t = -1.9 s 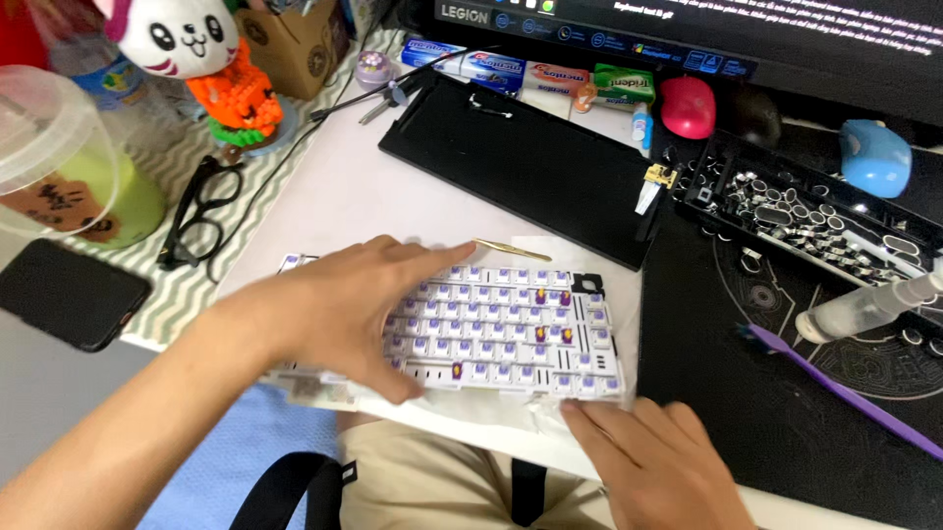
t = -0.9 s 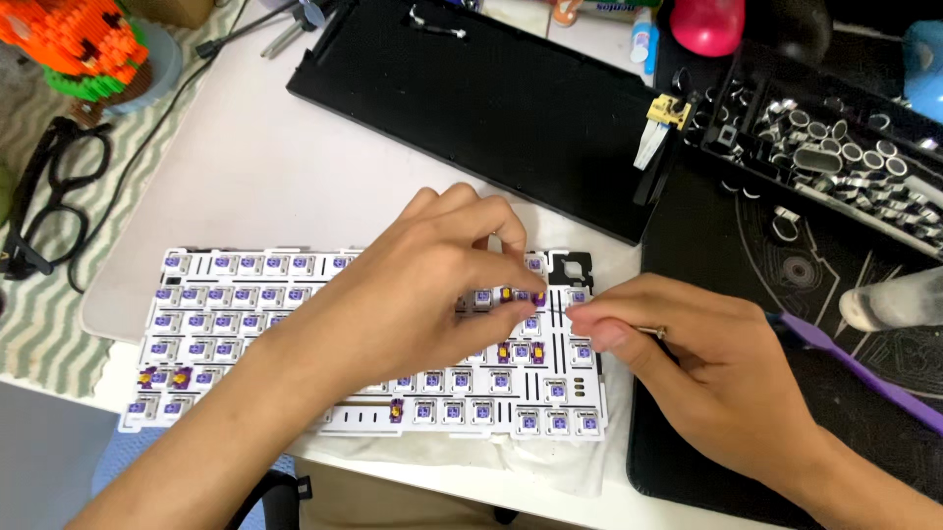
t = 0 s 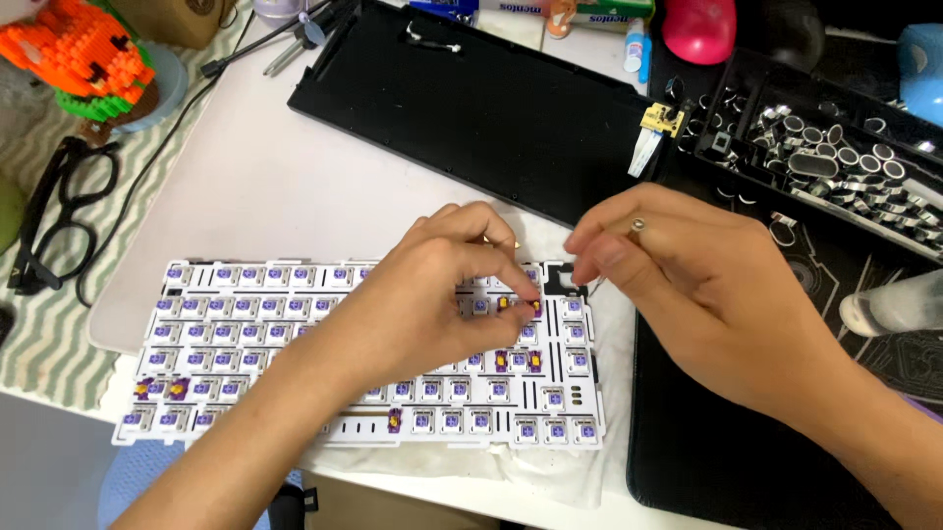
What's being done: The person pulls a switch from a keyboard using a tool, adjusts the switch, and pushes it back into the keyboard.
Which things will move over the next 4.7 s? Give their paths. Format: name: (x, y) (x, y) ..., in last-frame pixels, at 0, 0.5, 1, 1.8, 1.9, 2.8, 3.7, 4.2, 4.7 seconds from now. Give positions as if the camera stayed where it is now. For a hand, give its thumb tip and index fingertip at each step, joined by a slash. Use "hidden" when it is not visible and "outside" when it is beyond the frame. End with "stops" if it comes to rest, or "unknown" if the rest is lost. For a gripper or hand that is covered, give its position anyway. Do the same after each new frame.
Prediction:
gold metal tweezers: (516, 244) (516, 244) (497, 227) (462, 194) (504, 198) (570, 303) stops
thin silver metal rod: (626, 240) (598, 265) (688, 354) (686, 355) (686, 355) hidden hidden hidden hidden
left hand: (534, 326)/(541, 308) (526, 321)/(533, 301) (527, 316)/(530, 281) (461, 332)/(469, 310) (483, 332)/(487, 304) (527, 314)/(534, 300) (527, 310)/(537, 296) (526, 308)/(535, 291) (533, 319)/(544, 301)
right hand: (600, 243)/(579, 291) (605, 288)/(564, 269) (685, 374)/(663, 310) (451, 207)/(456, 205) (505, 214)/(491, 195) (577, 310)/(562, 302) (580, 301)/(564, 305) (579, 299)/(564, 295) (584, 294)/(565, 296)

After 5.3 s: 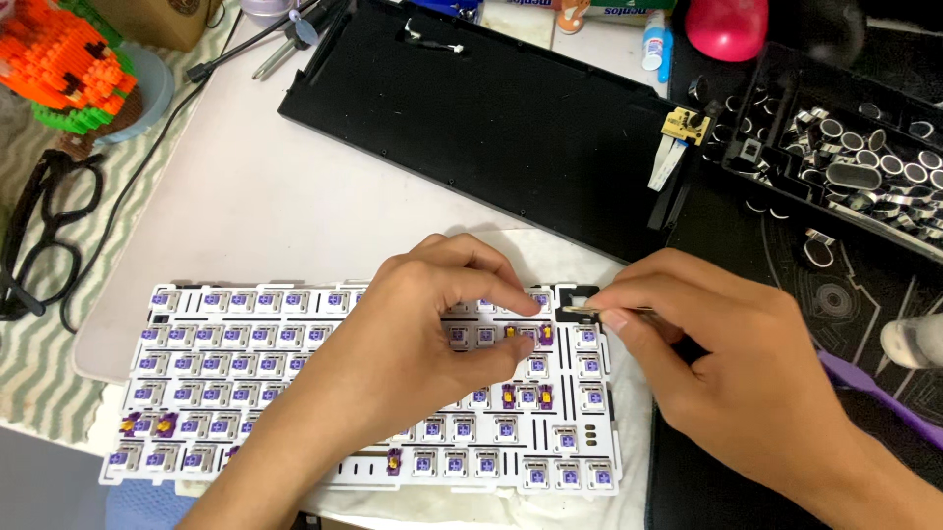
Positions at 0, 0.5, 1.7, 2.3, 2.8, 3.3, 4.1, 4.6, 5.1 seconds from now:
gold metal tweezers: (611, 312) (599, 330) (598, 321) (596, 321) (600, 324) (604, 327) (602, 329) (592, 327) (592, 327)
left hand: (534, 352)/(546, 321) (539, 356)/(551, 324) (536, 349)/(553, 331) (537, 341)/(551, 341) (545, 354)/(551, 345) (548, 364)/(552, 349) (545, 350)/(553, 335) stops
right hand: (613, 315)/(596, 323) (599, 342)/(580, 335) (594, 327)/(580, 342) (590, 325)/(574, 336) (585, 331)/(574, 343) (590, 334)/(577, 349) (592, 343)/(577, 350) (596, 334)/(575, 340) (597, 333)/(579, 336)

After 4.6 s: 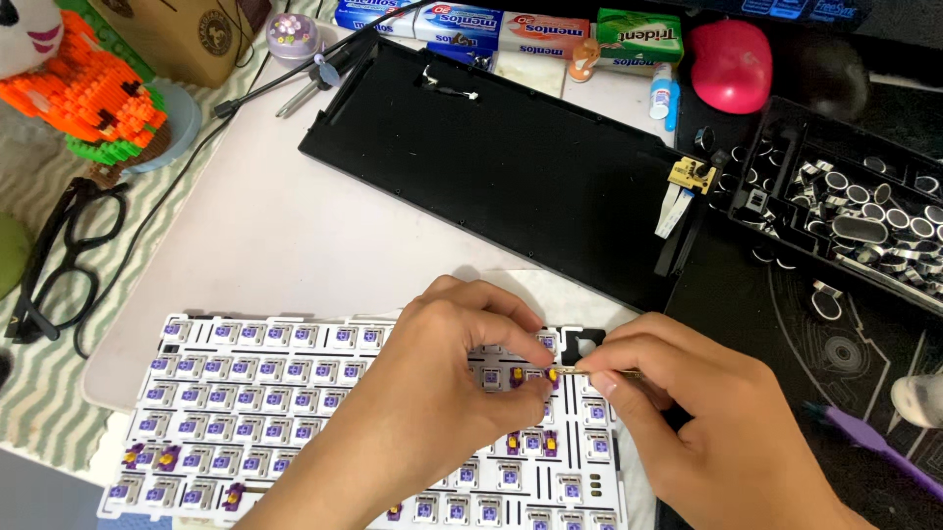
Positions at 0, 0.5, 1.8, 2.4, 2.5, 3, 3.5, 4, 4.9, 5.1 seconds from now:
gold metal tweezers: (598, 371) (599, 370) (608, 375) (605, 373) (605, 375) (599, 376) (597, 381) (592, 374) (599, 425) (601, 436)
purple and yellow switch piece: (551, 375) (553, 373) (555, 377) (553, 376) (555, 377) (552, 383) (553, 386) (552, 379) (573, 432) (571, 429)
left hand: (550, 389)/(560, 372) (552, 390)/(558, 374) (551, 391)/(558, 376) (557, 392)/(565, 378) (555, 392)/(566, 378) (546, 390)/(565, 384) (547, 397)/(566, 387) (546, 392)/(561, 376) (540, 398)/(564, 369) (509, 400)/(538, 349)
right hand: (603, 378)/(581, 383) (603, 377)/(586, 379) (607, 381)/(586, 382) (614, 387)/(588, 373) (615, 387)/(589, 370) (602, 387)/(580, 373) (607, 391)/(584, 383) (610, 380)/(585, 374) (604, 451)/(568, 395) (587, 455)/(566, 412)

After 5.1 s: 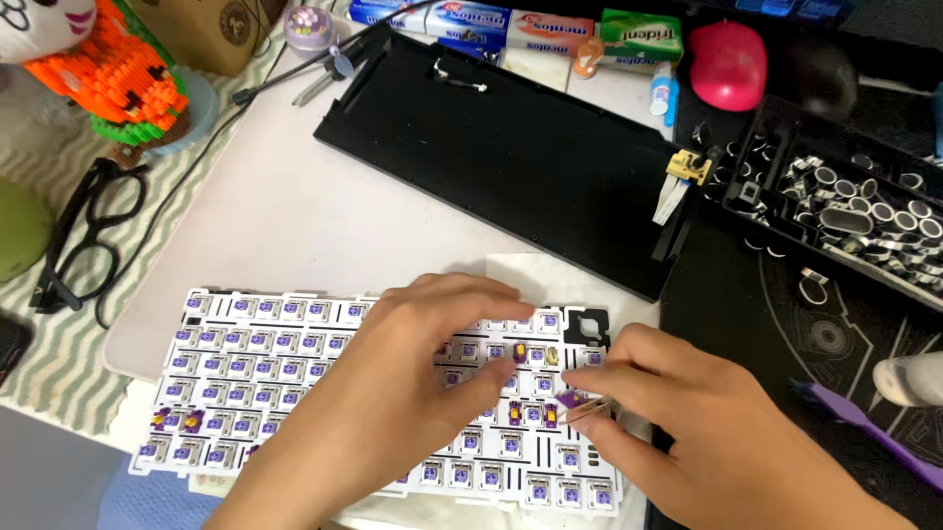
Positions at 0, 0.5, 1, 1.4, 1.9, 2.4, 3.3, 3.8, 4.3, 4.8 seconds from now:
gold metal tweezers: (597, 406) (608, 412) (613, 467) (597, 501) (605, 490) (614, 476) (656, 467) (676, 452) (654, 488) (684, 463)
purple and yellow switch piece: (569, 399) (565, 393) (527, 423) (535, 437) (546, 454) (557, 473) (539, 416) (568, 448) (554, 424) (584, 450)
left hand: (512, 365)/(540, 319) (529, 439)/(542, 383) (516, 445)/(539, 393) (508, 435)/(603, 346) (487, 481)/(627, 374) (548, 478)/(594, 383) (531, 420)/(543, 384) (550, 452)/(566, 412) (576, 453)/(577, 432) (620, 497)/(589, 469)
right hand: (584, 424)/(565, 385) (571, 409)/(571, 380) (575, 491)/(580, 398) (587, 506)/(571, 484) (589, 495)/(580, 496) (621, 483)/(613, 461) (641, 468)/(625, 439) (605, 460)/(569, 408) (588, 491)/(556, 386) (619, 470)/(571, 403)

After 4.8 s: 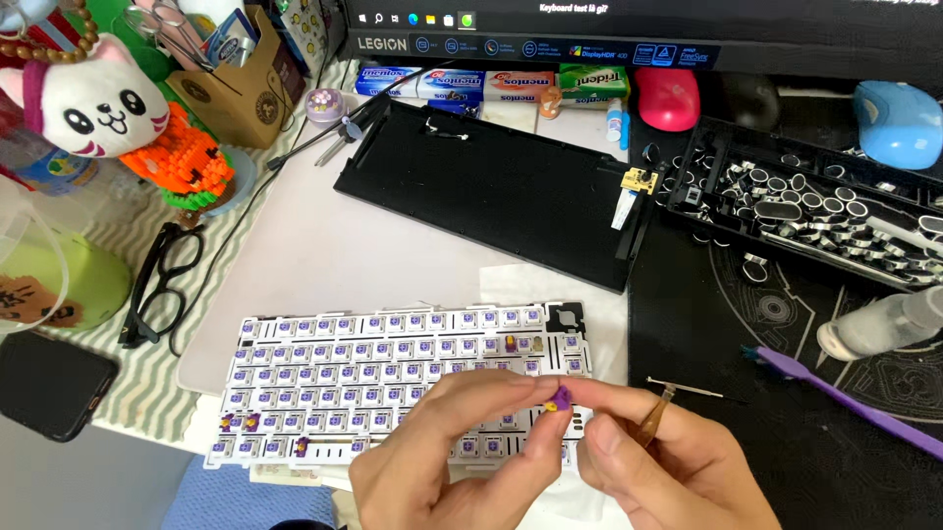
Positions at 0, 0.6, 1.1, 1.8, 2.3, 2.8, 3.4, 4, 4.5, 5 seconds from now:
gold metal tweezers: (653, 418) (659, 428) (670, 412) (697, 397) (618, 437) (613, 427) (607, 417) (570, 317) (528, 302) (521, 305)
purple and yellow switch piece: (558, 400) (566, 406) (557, 390) (538, 403) (539, 416) (543, 392) (543, 393) (558, 359) (529, 345) (529, 345)
left hand: (566, 406)/(541, 386) (572, 428)/(528, 382) (572, 415)/(527, 370) (544, 428)/(516, 351) (528, 422)/(517, 349) (546, 415)/(536, 389) (545, 414)/(530, 370) (485, 359)/(476, 340) (500, 355)/(504, 327) (534, 364)/(501, 295)
right hand: (600, 428)/(560, 383) (591, 431)/(560, 394) (595, 431)/(576, 388) (700, 388)/(611, 382) (557, 443)/(556, 421) (573, 428)/(562, 396) (568, 409)/(563, 401) (567, 342)/(620, 340) (539, 324)/(574, 314) (546, 326)/(569, 338)

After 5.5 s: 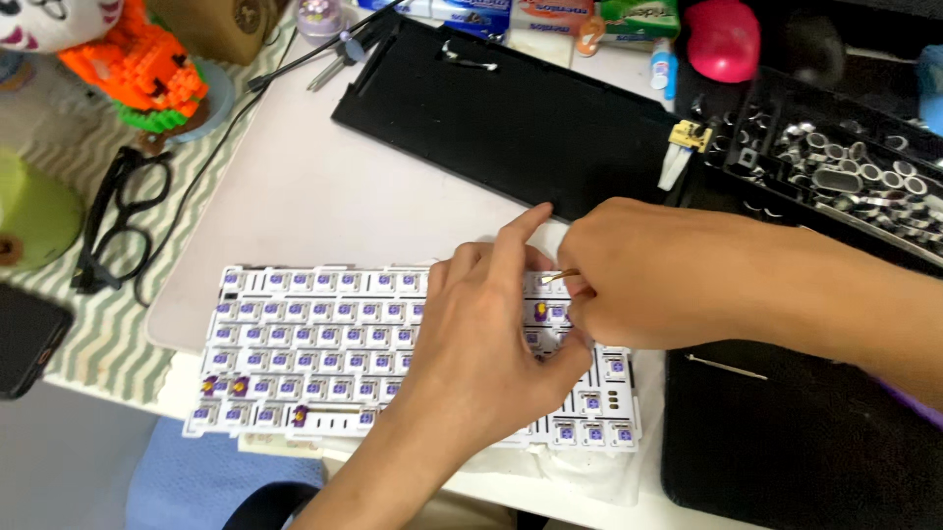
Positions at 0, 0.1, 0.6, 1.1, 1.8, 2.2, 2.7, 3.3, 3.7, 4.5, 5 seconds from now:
gold metal tweezers: (563, 275) (561, 274) (560, 270) (562, 270) (563, 269) (569, 269) (565, 269) (566, 267) (608, 247) (647, 325) (650, 305)
left hand: (579, 333)/(547, 210) (578, 335)/(544, 209) (577, 330)/(538, 207) (579, 335)/(540, 208) (576, 340)/(541, 207) (579, 336)/(542, 209) (585, 328)/(542, 208) (578, 323)/(533, 205) (569, 325)/(558, 241) (577, 346)/(585, 309) (581, 324)/(586, 305)
right hand: (603, 309)/(641, 319) (605, 302)/(629, 319) (591, 303)/(619, 321) (596, 300)/(627, 317) (591, 305)/(620, 327) (589, 303)/(621, 321) (602, 310)/(624, 314) (606, 303)/(615, 319) (610, 275)/(618, 313) (657, 346)/(623, 302) (660, 323)/(629, 282)

